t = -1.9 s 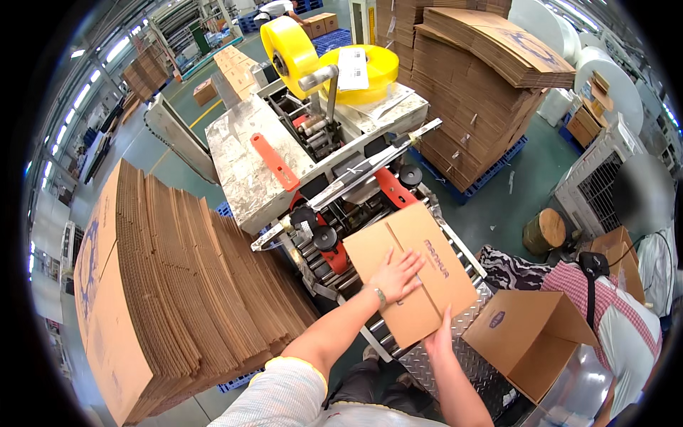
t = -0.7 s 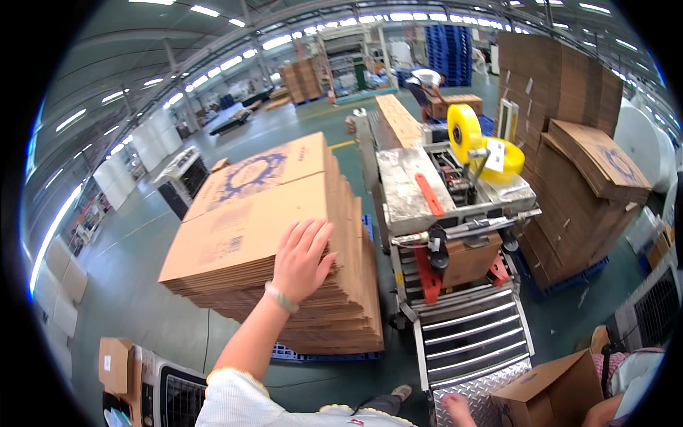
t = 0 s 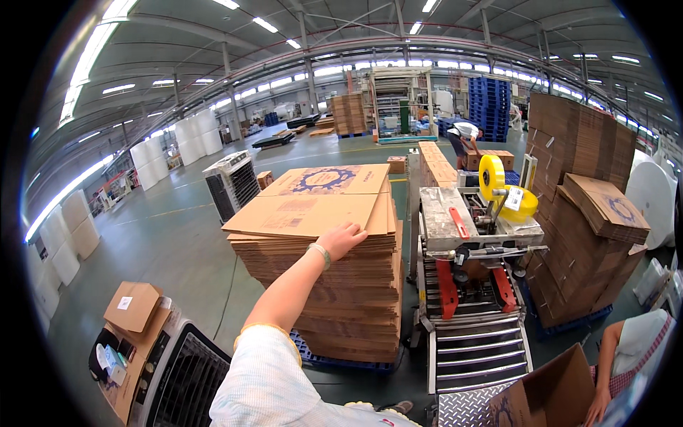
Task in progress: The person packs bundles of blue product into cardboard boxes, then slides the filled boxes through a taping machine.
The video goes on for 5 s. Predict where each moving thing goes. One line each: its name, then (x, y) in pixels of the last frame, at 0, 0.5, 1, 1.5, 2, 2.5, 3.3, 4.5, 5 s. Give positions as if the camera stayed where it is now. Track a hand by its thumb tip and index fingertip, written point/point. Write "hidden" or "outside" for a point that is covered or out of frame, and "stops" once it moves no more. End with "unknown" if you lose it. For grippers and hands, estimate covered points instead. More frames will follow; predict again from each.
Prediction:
brown cardboard box: (315, 200) (334, 196) (329, 197) (430, 200) (505, 375) (500, 415) outside (469, 389) outside
left hand: (351, 241)/(363, 233) (398, 232)/(403, 224) (326, 232)/(329, 225) (484, 238)/(462, 219) (513, 302)/(508, 288) (520, 382)/(539, 366) outside (453, 331)/(449, 337) (477, 425)/(492, 410)
right hand: outside outside outside (462, 420)/(471, 412) outside outside outside outside/(476, 425) outside

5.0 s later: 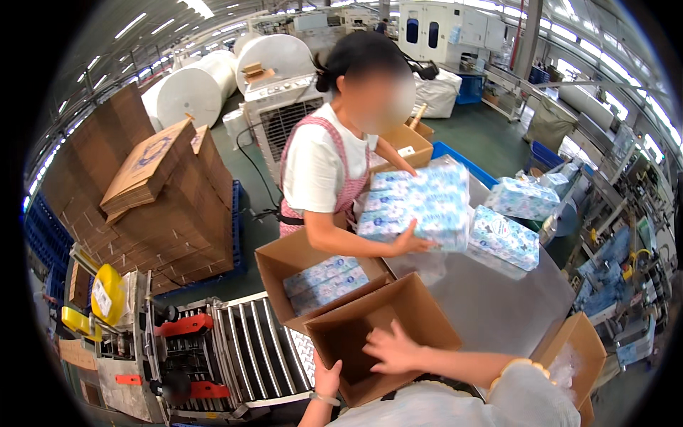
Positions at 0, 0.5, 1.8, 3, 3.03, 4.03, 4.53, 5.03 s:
brown cardboard box: (382, 339) (361, 348) (374, 342) stops
blue tissue pack: (504, 237) (504, 237) (488, 273) (387, 368) (388, 367) (404, 359) (404, 359) hidden
blue tissue pack: (523, 199) (523, 199) (524, 235) (376, 348) (377, 346) hidden hidden (378, 345)
blue tissue pack: hidden (546, 182) (546, 182) (546, 182) (546, 182) (477, 277) (459, 278) (387, 361)
blue tissue pack: hidden hidden (536, 214) (536, 214) (536, 214) (516, 237) (508, 261) (484, 270)
left hand: (340, 361)/(320, 347) (295, 370)/(278, 367) (471, 284)/(489, 271) (379, 386)/(371, 373) (378, 384)/(371, 371) (457, 300)/(470, 269) (457, 299)/(473, 276) (380, 377)/(382, 348)
right hand: (376, 368)/(369, 346) (449, 287)/(455, 280) (518, 269)/(527, 239) (391, 349)/(371, 339) (389, 350)/(374, 341) (495, 262)/(496, 241) (511, 282)/(512, 271) (492, 283)/(497, 241)

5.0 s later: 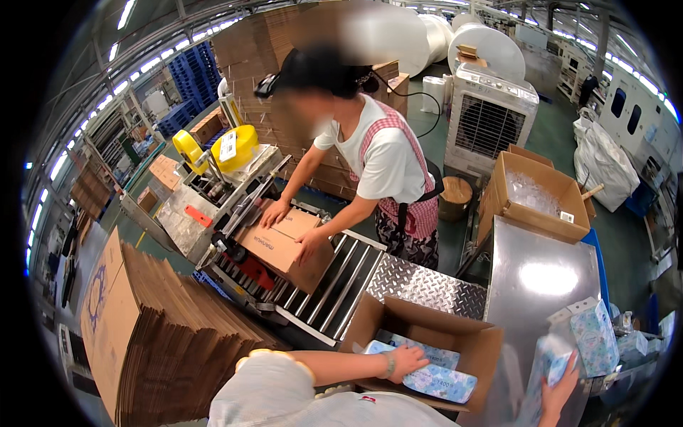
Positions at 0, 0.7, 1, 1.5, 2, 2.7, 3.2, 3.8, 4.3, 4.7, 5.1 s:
blue tissue pack: (551, 368) (432, 333) (430, 330) (422, 334) stops
small clear plastic hook: hidden hidden hidden hidden hidden hidden hidden outside (419, 343) hidden hidden
left hand: (399, 379)/(424, 360) (402, 386)/(416, 367) (407, 353)/(426, 335) (416, 355)/(431, 340) (435, 358)/(440, 350) (433, 385)/(438, 379) (439, 387)/(445, 383) (444, 388)/(450, 382) (423, 350)/(425, 343) (397, 343)/(392, 329) (384, 345)/(379, 334)
right hand: (543, 384)/(577, 354) (420, 340)/(408, 322) (464, 366)/(461, 354) outside outside outside outside outside (453, 357)/(464, 340) (441, 365)/(446, 346) (571, 380)/(581, 371)

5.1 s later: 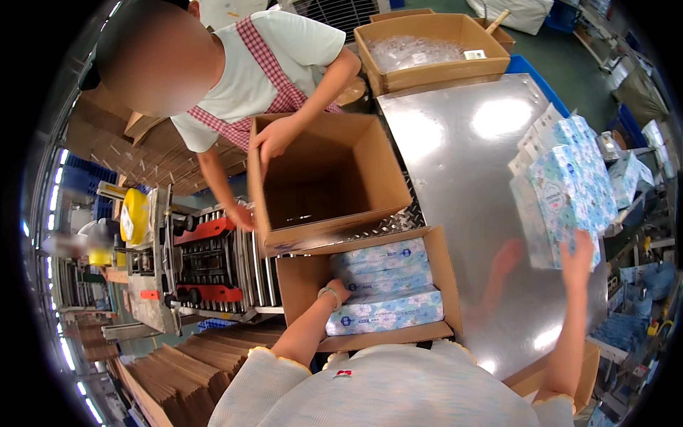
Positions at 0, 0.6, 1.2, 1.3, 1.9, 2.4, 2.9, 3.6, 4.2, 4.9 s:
brown cardboard box: (370, 290) (370, 290) (370, 290) (370, 290) (370, 290) (370, 290) (370, 290) (370, 290) (367, 287) (338, 286)
blue tissue pack: (560, 208) (560, 208) (560, 208) (560, 208) (556, 209) (516, 240) (366, 279) (372, 280) (368, 271) (368, 271)
blue tissue pack: hidden (580, 191) (580, 191) (580, 191) (565, 175) (555, 205) (546, 255) (367, 245) (361, 244) (361, 244)
small clear plastic hook: hidden (498, 273) (520, 309) (516, 329) (518, 345) stops
left hand: (350, 290)/(340, 283) (369, 271)/(371, 270) (380, 293)/(376, 279) (384, 287)/(384, 277) (542, 229)/(571, 212) (511, 252)/(548, 230) (374, 310)/(362, 275) (352, 302)/(342, 274) (320, 311)/(305, 289) (279, 299)/(274, 293)
right hand: (566, 245)/(574, 231) (490, 275)/(492, 263) (516, 312)/(519, 302) (520, 326)/(524, 316) (579, 207)/(591, 194) (558, 265)/(584, 238) (536, 283)/(562, 248) (369, 280)/(370, 251) (501, 328)/(519, 318) (402, 278)/(410, 270)

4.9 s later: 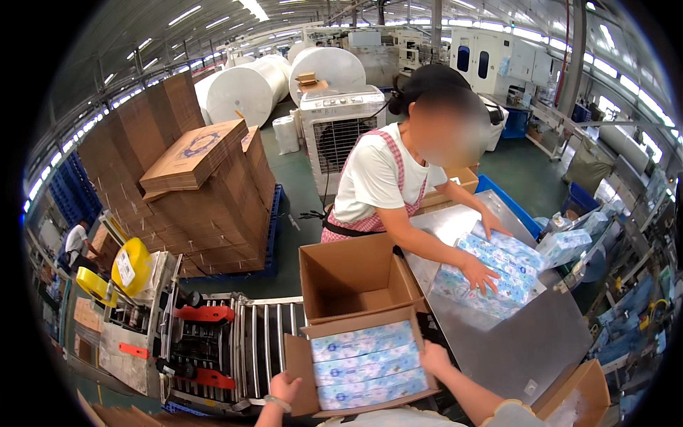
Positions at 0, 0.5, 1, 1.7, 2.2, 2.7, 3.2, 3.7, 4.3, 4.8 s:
brown cardboard box: (363, 365) (279, 370) (279, 366) (260, 360) (202, 333) (185, 346) (185, 346) (185, 346) hidden hidden
brown cardboard box: hidden hidden hidden hidden hidden hidden hidden hidden (178, 408) (361, 358)
left hand: (299, 380)/(292, 376) (273, 408)/(273, 384) (279, 347)/(261, 323) (278, 371)/(268, 353) (223, 341)/(215, 332) (221, 401)/(210, 393) unknown
right hand: (419, 353)/(423, 347) (301, 382)/(305, 357) (318, 379)/(338, 355) (308, 374)/(307, 381) (250, 326)/(263, 317) (280, 381)/(285, 383) (368, 371)/(369, 372) (371, 386)/(372, 388) (378, 405)/(366, 364) (397, 364)/(398, 353)

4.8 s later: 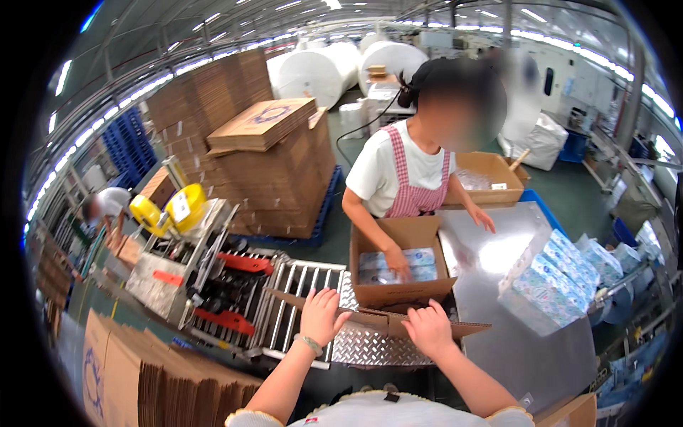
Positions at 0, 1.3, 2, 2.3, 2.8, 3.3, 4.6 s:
brown cardboard box: (379, 318) (402, 341) (408, 339) (349, 338) (431, 327) (407, 338) (421, 319)
blue tissue pack: hidden (561, 261) (561, 261) (561, 261) (561, 261) (561, 261) (519, 318)
blue tissue pack: hidden (582, 250) (582, 250) (582, 250) (582, 250) (582, 250) (557, 258)
left hand: (342, 309)/(335, 287) (380, 396)/(393, 367) (387, 346)/(379, 316) (264, 328)/(263, 323) (368, 324)/(374, 327) (333, 348)/(324, 348) (504, 321)/(528, 314)
right hand: (409, 326)/(412, 314) (438, 360)/(414, 351) (427, 297)/(423, 291) (405, 333)/(413, 334) (367, 355)/(372, 343) (467, 322)/(474, 309) (539, 284)/(557, 271)

